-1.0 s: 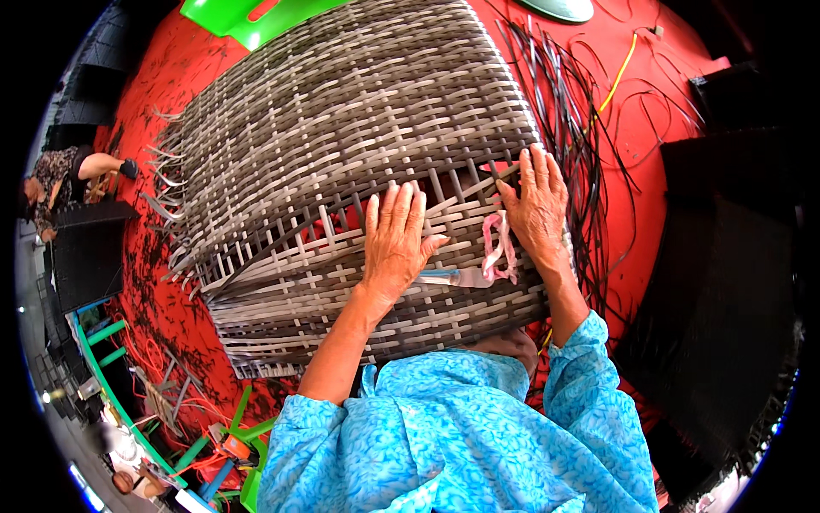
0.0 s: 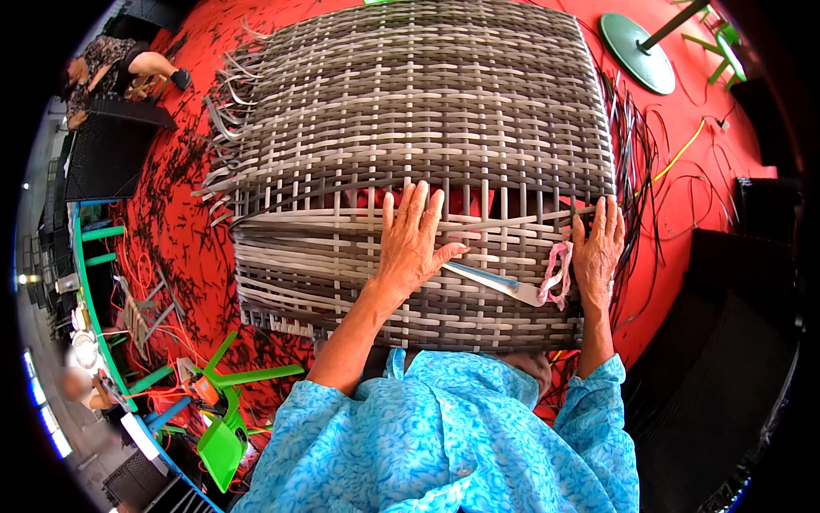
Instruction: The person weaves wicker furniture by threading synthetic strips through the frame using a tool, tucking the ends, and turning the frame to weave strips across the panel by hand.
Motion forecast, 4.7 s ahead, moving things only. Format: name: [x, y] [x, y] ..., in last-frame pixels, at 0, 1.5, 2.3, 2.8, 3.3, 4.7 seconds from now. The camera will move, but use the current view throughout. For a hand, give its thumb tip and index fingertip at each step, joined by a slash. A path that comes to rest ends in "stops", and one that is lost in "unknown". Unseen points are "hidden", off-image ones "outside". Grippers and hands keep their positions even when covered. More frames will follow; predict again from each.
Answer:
dark brown wicker strip: [314, 195] [243, 253] [203, 271] [279, 225] [291, 215] [211, 285]
left hand: [464, 246]/[437, 188] [148, 293]/[142, 283] [195, 270]/[190, 260] [234, 254]/[235, 253] [263, 250]/[269, 249] [75, 366]/[66, 363]
right hand: [579, 216]/[604, 195] [373, 262]/[360, 236] [391, 270]/[388, 255] [393, 278]/[392, 267] [394, 273]/[391, 261] [364, 260]/[350, 235]

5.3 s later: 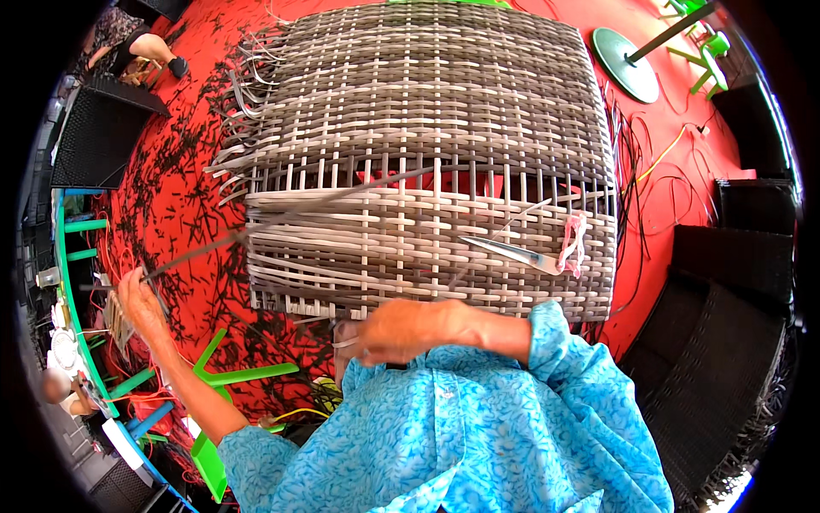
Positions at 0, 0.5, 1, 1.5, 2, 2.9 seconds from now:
dark brown wicker strip: [288, 215] [228, 294] [445, 158] [487, 188] [462, 209] [395, 248]
dark brown wicker strip: [471, 263] [400, 254] stops
left hand: [135, 281]/[131, 264] [147, 263]/[146, 236] [359, 192]/[353, 159] [373, 179]/[374, 175] [363, 170]/[370, 162] [386, 169]/[389, 164]
right hand: [375, 347]/[364, 335] [289, 297]/[270, 249] [453, 217]/[431, 210] [644, 173]/[637, 158] [616, 190]/[607, 181] [422, 158]/[426, 159]

